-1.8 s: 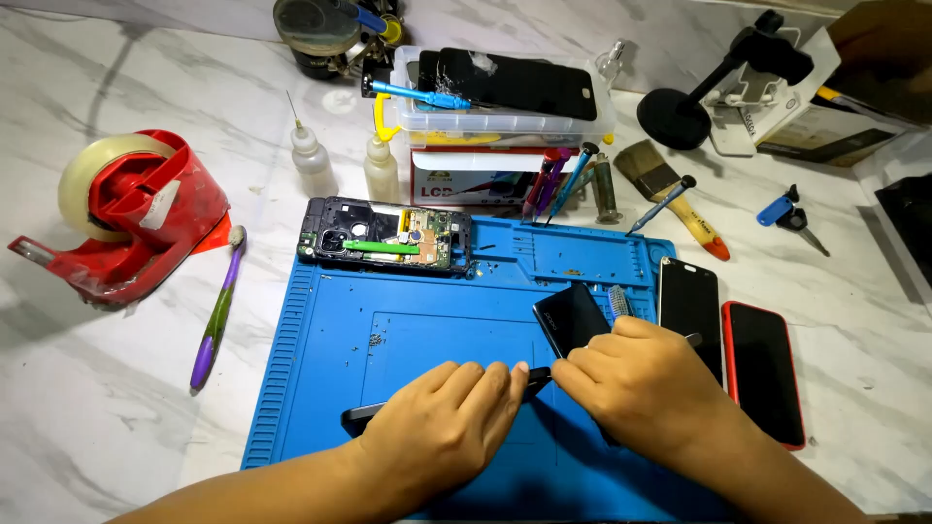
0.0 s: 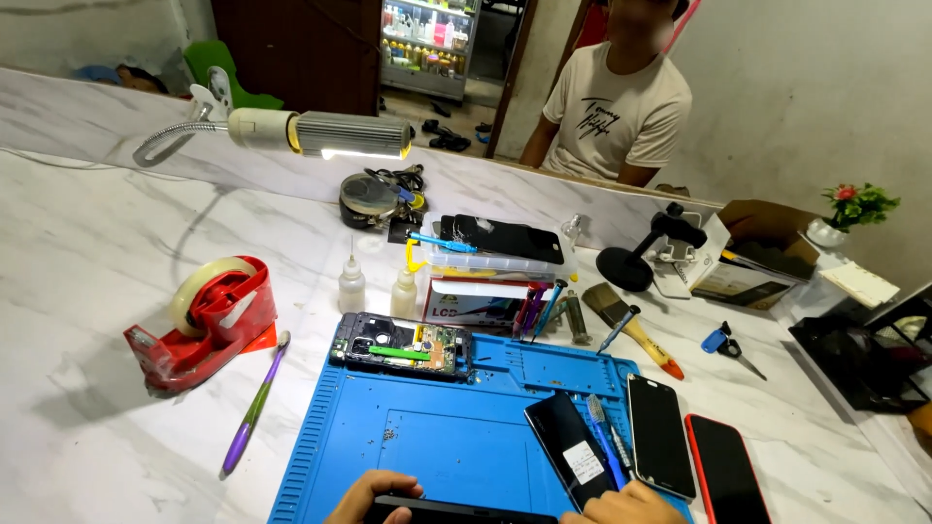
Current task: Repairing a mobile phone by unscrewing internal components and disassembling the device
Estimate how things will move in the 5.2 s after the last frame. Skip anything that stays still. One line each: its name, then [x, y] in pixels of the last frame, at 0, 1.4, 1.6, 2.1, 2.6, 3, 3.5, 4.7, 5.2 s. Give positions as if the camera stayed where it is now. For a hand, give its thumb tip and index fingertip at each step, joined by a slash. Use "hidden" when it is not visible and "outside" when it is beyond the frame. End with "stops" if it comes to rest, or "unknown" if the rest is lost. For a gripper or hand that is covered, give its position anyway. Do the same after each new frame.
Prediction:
thin flat metal pry tool: hidden outside outside outside outside [607, 503] [609, 481] outside outside
left hand: [406, 506]/[414, 481] [416, 518]/[410, 482] [417, 516]/[409, 491] [421, 519]/[411, 494] [421, 523]/[412, 492] outside/[411, 496] outside/[412, 500] stops
right hand: outside outside/[583, 516] outside/[580, 518] [565, 523]/[567, 519] outside/[558, 514] [561, 517]/[557, 511] [559, 515]/[558, 519] [555, 521]/[556, 516] [550, 521]/outside

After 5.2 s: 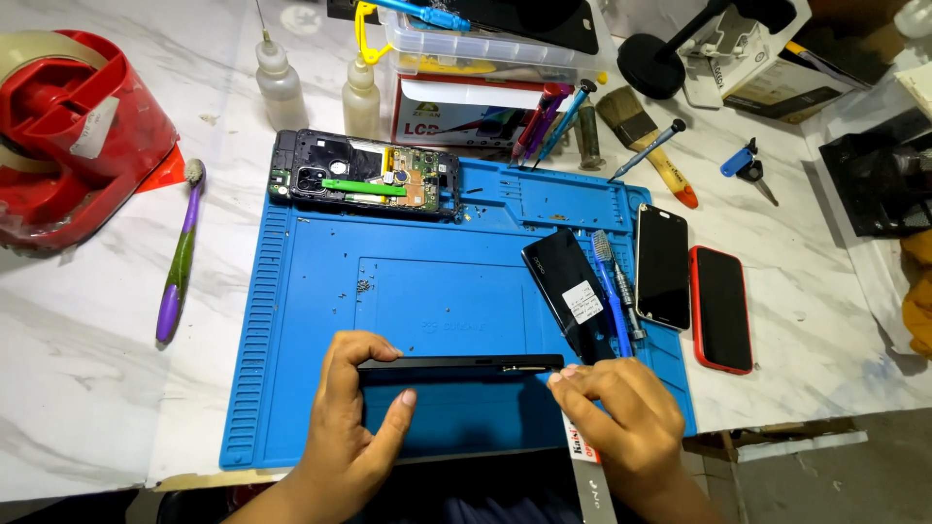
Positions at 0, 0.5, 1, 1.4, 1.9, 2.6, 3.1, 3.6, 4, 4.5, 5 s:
thin flat metal pry tool: [585, 463] [645, 396] [646, 400] [643, 387] [642, 427] [647, 402] [633, 369] [622, 408] [599, 435] [617, 407] [593, 424]
left hand: [404, 391]/[392, 359] [392, 379]/[393, 360] [381, 379]/[389, 370] [383, 367]/[389, 362] [383, 370]/[391, 361] [387, 370]/[393, 361] stops
right hand: [555, 374]/[553, 385] [582, 385]/[590, 374] [578, 389]/[585, 388] [564, 383]/[569, 382] [558, 389]/[560, 400] [584, 397]/[576, 383] [585, 375]/[587, 379] [563, 387]/[567, 393] [567, 404]/[566, 412] [558, 388]/[560, 393] [556, 382]/[545, 403]

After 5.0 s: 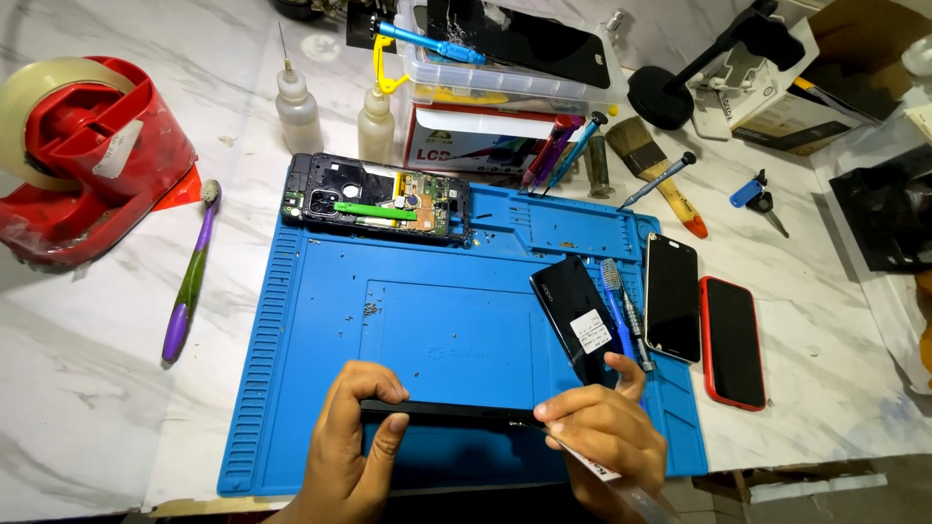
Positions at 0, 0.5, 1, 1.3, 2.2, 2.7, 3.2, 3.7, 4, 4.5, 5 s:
thin flat metal pry tool: [603, 472] [577, 500] [602, 469] [608, 457] [565, 500] [615, 437] [621, 449] [612, 462] [585, 492] [608, 475] [618, 448]
right hand: [565, 425]/[553, 446] [558, 439]/[551, 467] [556, 432]/[556, 447] [558, 422]/[551, 442] [560, 449]/[544, 475] [564, 428]/[565, 430] [561, 428]/[566, 433] [560, 436]/[561, 442] [572, 469]/[549, 463] [562, 459]/[570, 452] [564, 437]/[583, 437]

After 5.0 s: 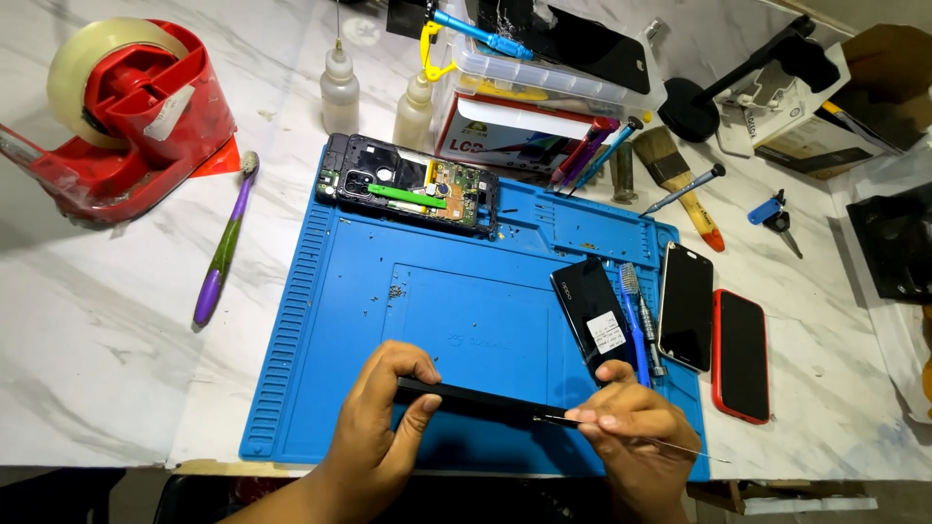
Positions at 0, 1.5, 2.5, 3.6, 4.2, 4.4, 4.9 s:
thin flat metal pry tool: [638, 438] [638, 449] [641, 459] [683, 473] [663, 439] [637, 437] [624, 453]
right hand: [583, 425]/[604, 425] [579, 437]/[602, 434] [583, 436]/[603, 432] [621, 450]/[642, 446] [611, 432]/[628, 427] [593, 429]/[608, 425] [586, 441]/[592, 436]

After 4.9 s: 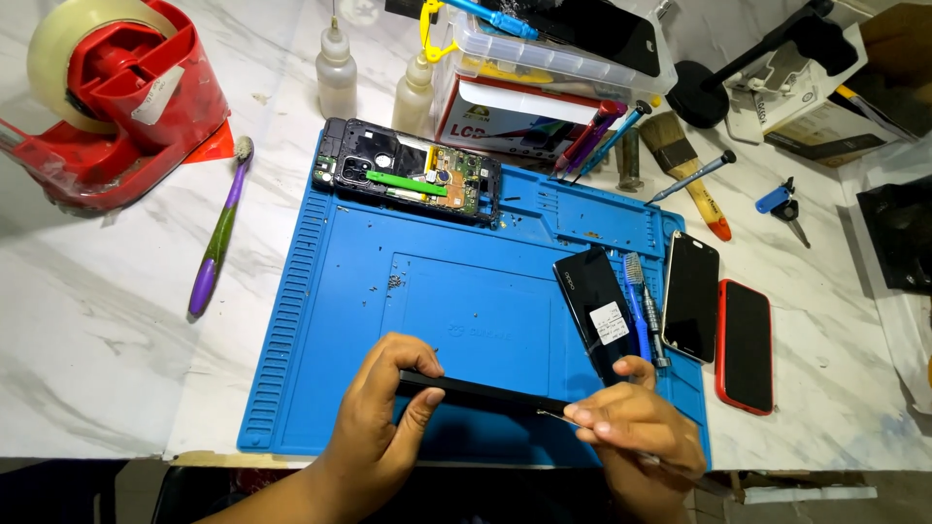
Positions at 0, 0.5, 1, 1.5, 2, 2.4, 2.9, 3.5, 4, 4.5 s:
thin flat metal pry tool: [629, 450] [606, 481] [642, 448] [620, 467] [598, 478] [647, 451] [624, 460] [589, 477] [628, 447] [601, 477]
right hand: [590, 436]/[597, 432] [569, 459]/[585, 468] [576, 424]/[598, 425] [582, 444]/[593, 445] [561, 463]/[585, 473] [584, 425]/[607, 429] [574, 430]/[591, 440] [551, 460]/[571, 476] [568, 423]/[586, 425] [560, 449]/[572, 453]

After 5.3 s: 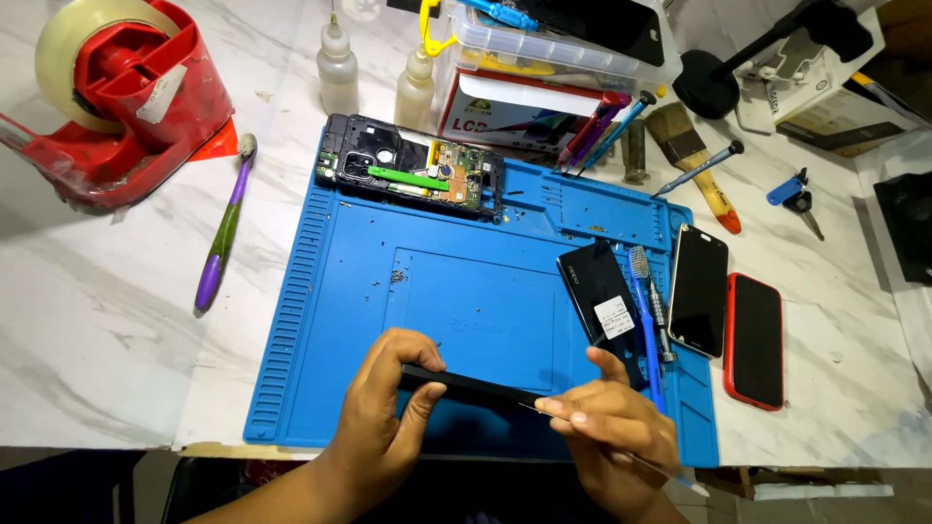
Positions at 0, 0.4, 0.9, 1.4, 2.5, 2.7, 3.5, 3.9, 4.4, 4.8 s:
thin flat metal pry tool: [615, 448] [610, 452] [577, 468] [598, 469] [567, 463] [598, 453] [565, 464] [573, 467] [588, 456] [576, 470]
right hand: [560, 417]/[576, 422] [559, 427]/[569, 425] [540, 447]/[554, 466] [552, 430]/[563, 440] [540, 439]/[545, 460] [540, 424]/[554, 428] [535, 441]/[532, 450] [539, 440]/[537, 439] [549, 437]/[548, 435] [552, 451]/[542, 450]

